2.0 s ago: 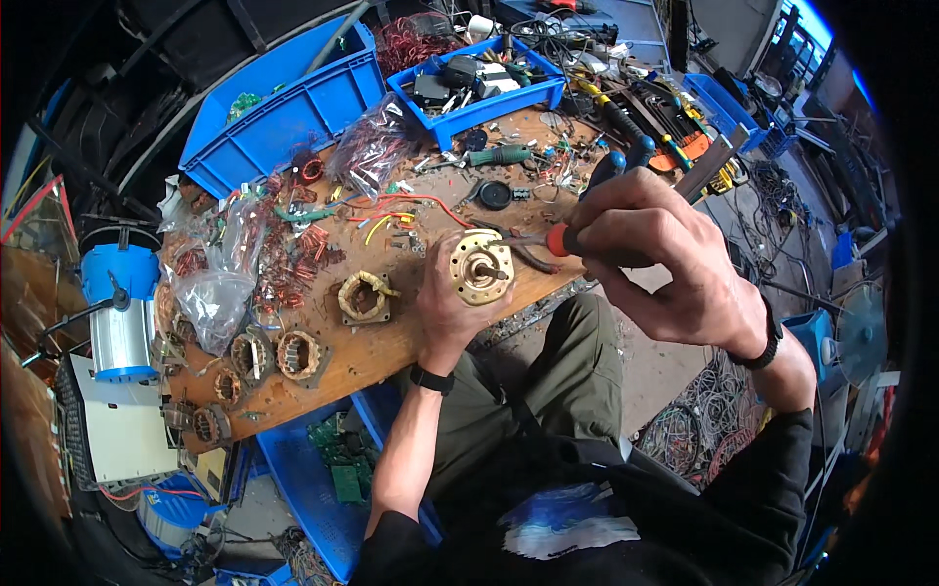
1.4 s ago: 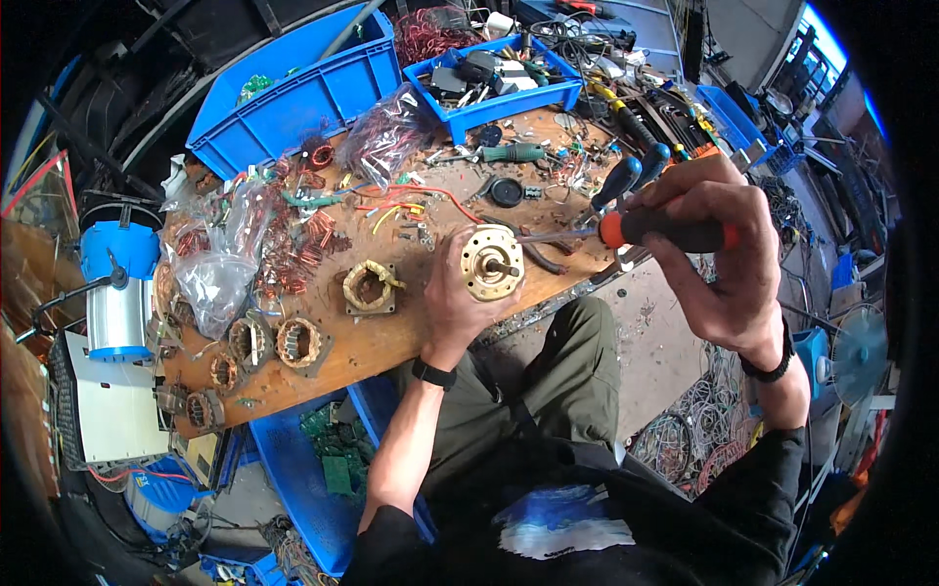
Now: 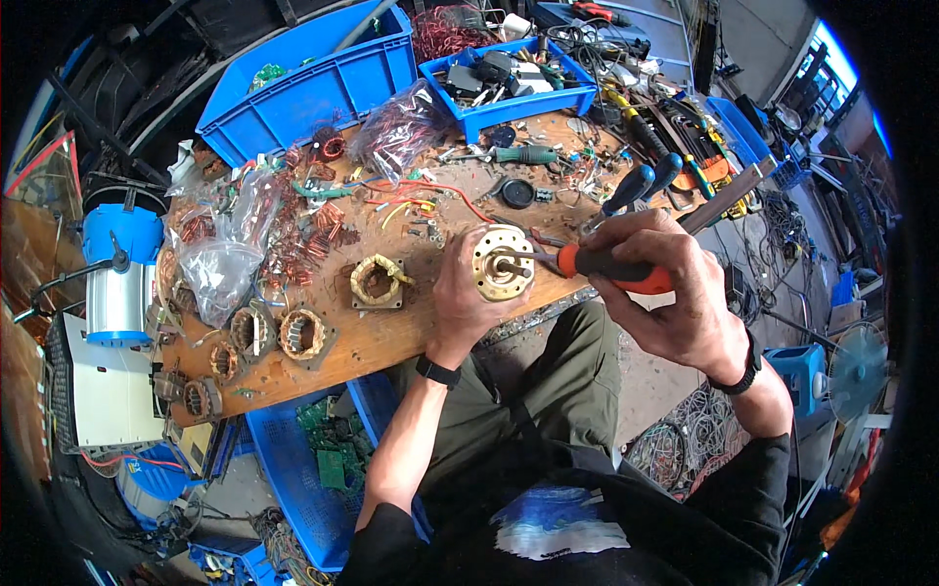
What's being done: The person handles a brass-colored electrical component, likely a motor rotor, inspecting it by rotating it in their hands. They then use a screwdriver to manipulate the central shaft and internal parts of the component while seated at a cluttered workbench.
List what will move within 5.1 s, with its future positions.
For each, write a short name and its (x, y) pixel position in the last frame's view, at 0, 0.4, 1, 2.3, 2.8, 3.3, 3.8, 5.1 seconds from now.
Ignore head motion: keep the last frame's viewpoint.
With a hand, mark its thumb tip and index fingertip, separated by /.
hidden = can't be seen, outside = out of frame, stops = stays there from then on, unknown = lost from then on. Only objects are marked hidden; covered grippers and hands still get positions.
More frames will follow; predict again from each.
orange and black screwdriver handle: (615, 268) (616, 264) (630, 259) (642, 262) (633, 263) (602, 286) (584, 288) (622, 263)
metal screwdriver shaft: (528, 255) (529, 253) (532, 253) (539, 253) (531, 253) (518, 262) (499, 256) (516, 258)
right hand: (598, 286)/(614, 247) (597, 279)/(619, 242) (613, 272)/(642, 233) (629, 273)/(663, 245) (607, 279)/(646, 236) (590, 308)/(597, 262) (576, 313)/(571, 258) (613, 268)/(650, 254)

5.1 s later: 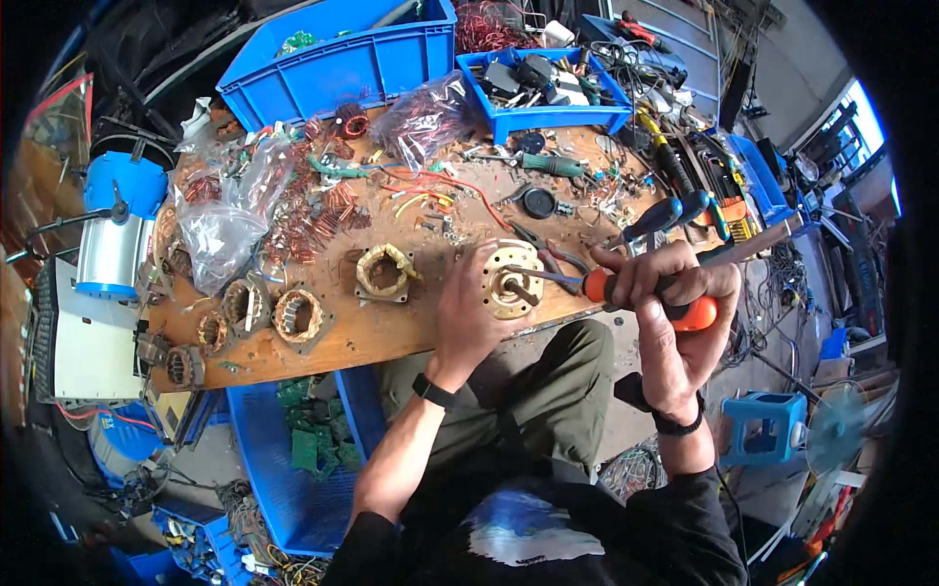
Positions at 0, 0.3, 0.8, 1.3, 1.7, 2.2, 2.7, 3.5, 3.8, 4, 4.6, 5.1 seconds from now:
brass-colored electric motor: (511, 281) (512, 280) (511, 279) (515, 272) (496, 279) (514, 272) (508, 277) (512, 247) (517, 256) (528, 278) (523, 285) (530, 288)
orange and black screwdriver handle: (650, 297) (656, 296) (653, 296) (599, 376) (642, 370) (655, 294) (659, 324) (616, 366) (611, 338) (617, 357) (612, 391) (611, 383)
metal screwdriver shaft: (544, 275) (554, 275) (550, 277) (550, 284) (569, 295) (566, 280) (577, 288) (576, 301) (581, 252) (590, 286) (580, 337) (580, 331)
left hand: (530, 306)/(493, 244) (535, 301)/(497, 243) (535, 303)/(494, 242) (532, 300)/(492, 234) (526, 297)/(476, 239) (531, 301)/(503, 229) (505, 321)/(522, 234) (518, 289)/(499, 202) (524, 297)/(511, 213) (508, 309)/(544, 239) (502, 317)/(550, 256) (506, 315)/(559, 260)
right hand: (640, 302)/(679, 293) (644, 297)/(681, 289) (646, 292)/(684, 288) (534, 377)/(568, 354) (611, 345)/(596, 353) (677, 251)/(663, 292) (656, 330)/(657, 298) (607, 371)/(611, 346) (607, 346)/(602, 328) (608, 359)/(605, 347) (611, 394)/(605, 373) (613, 382)/(598, 364)

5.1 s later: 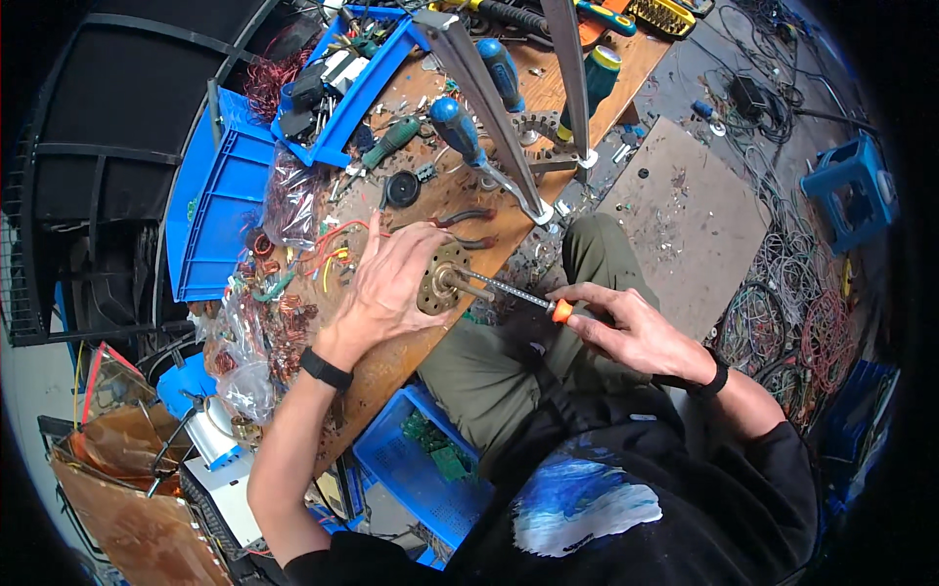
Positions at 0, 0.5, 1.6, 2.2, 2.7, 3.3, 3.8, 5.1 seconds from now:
orange and black screwdriver handle: (581, 318) (576, 319) (580, 315) (589, 323) (580, 303) stops
right hand: (575, 322)/(559, 302) (574, 323)/(560, 306) (575, 318)/(559, 310) (572, 310)/(556, 312) (559, 299)/(552, 303) (567, 302)/(560, 279) (560, 292)/(557, 290) (559, 296)/(553, 296)

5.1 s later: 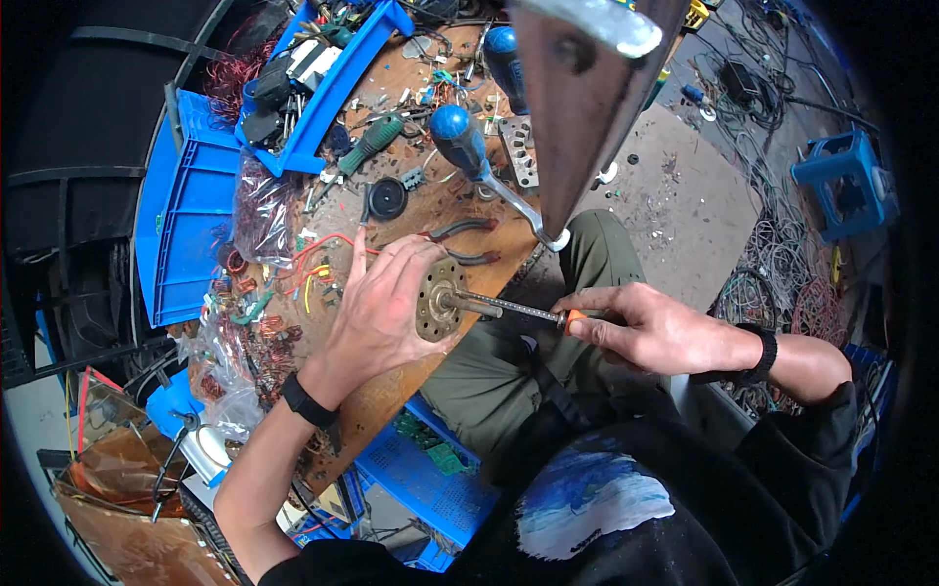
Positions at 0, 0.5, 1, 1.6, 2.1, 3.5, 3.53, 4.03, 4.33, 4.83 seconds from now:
orange and black screwdriver handle: (591, 324) (592, 325) (591, 326) (589, 328) (591, 326) (613, 333) (607, 332) (581, 317) stops
right hand: (574, 327)/(562, 319) (574, 326)/(561, 323) (573, 326)/(557, 330) (573, 331)/(562, 314) (571, 321)/(559, 326) (606, 340)/(598, 317) (601, 340)/(594, 319) (565, 324)/(567, 307) stops

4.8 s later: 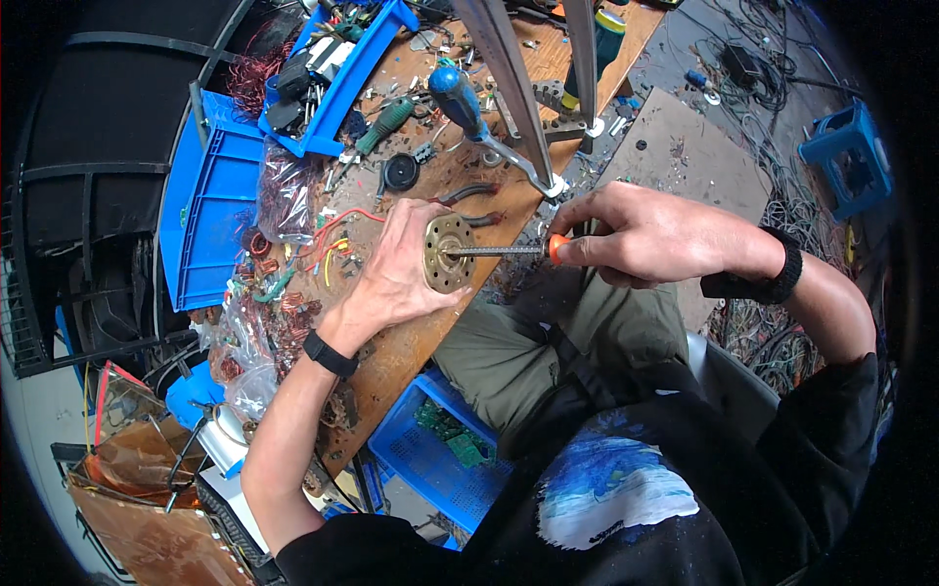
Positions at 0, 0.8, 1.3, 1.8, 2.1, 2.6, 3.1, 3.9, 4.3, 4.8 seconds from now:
orange and black screwdriver handle: (580, 249) (571, 244) (572, 243) (575, 245) (576, 243) (560, 254) (564, 253) (563, 259) (562, 264) (564, 251)
right hand: (561, 250)/(563, 251) (550, 246)/(562, 241) (554, 244)/(561, 236) (559, 246)/(565, 238) (557, 249)/(568, 241) (550, 257)/(555, 262) (553, 265)/(560, 263) (556, 277)/(552, 262) (560, 270)/(565, 260) (533, 264)/(549, 259)

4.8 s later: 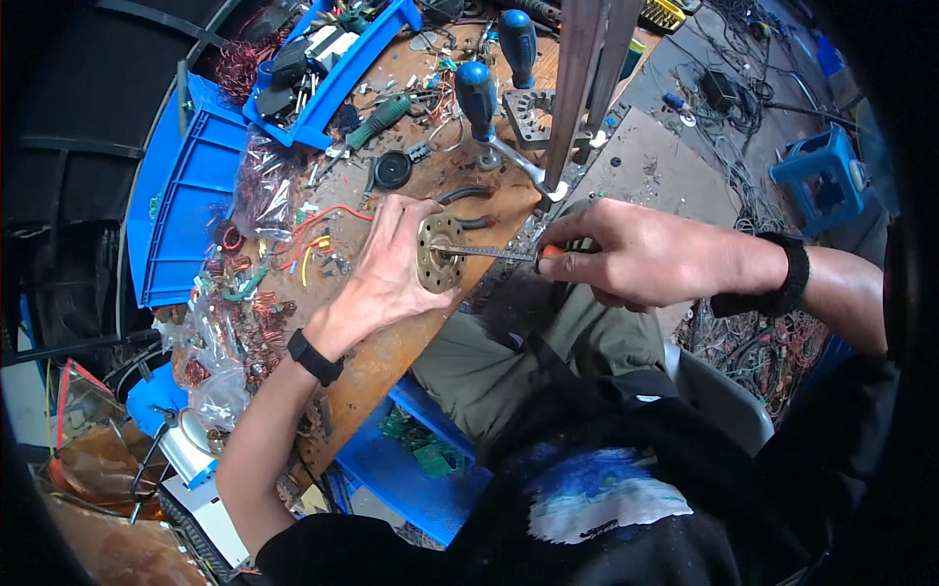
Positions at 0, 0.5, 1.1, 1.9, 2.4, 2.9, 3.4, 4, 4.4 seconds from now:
orange and black screwdriver handle: (571, 253) (568, 251) (604, 311) (603, 351) (604, 358) (617, 339) (603, 329) (596, 345) (593, 353)
metal screwdriver shaft: (490, 253) (491, 255) (546, 309) (540, 359) (536, 363) (522, 347) (430, 327) (460, 330) (470, 317)
left hand: (448, 287)/(435, 205) (451, 293)/(435, 206) (525, 341)/(541, 289) (511, 376)/(536, 348) (516, 382)/(541, 352) (470, 375)/(479, 346) (436, 339)/(432, 310) (487, 332)/(465, 301) (512, 325)/(490, 296)
right hand: (545, 264)/(551, 261) (551, 257)/(542, 235) (594, 304)/(585, 325) (581, 377)/(564, 342) (577, 381)/(580, 359) (599, 359)/(609, 335) (574, 349)/(570, 326) (565, 363)/(557, 341) (563, 367)/(553, 349)

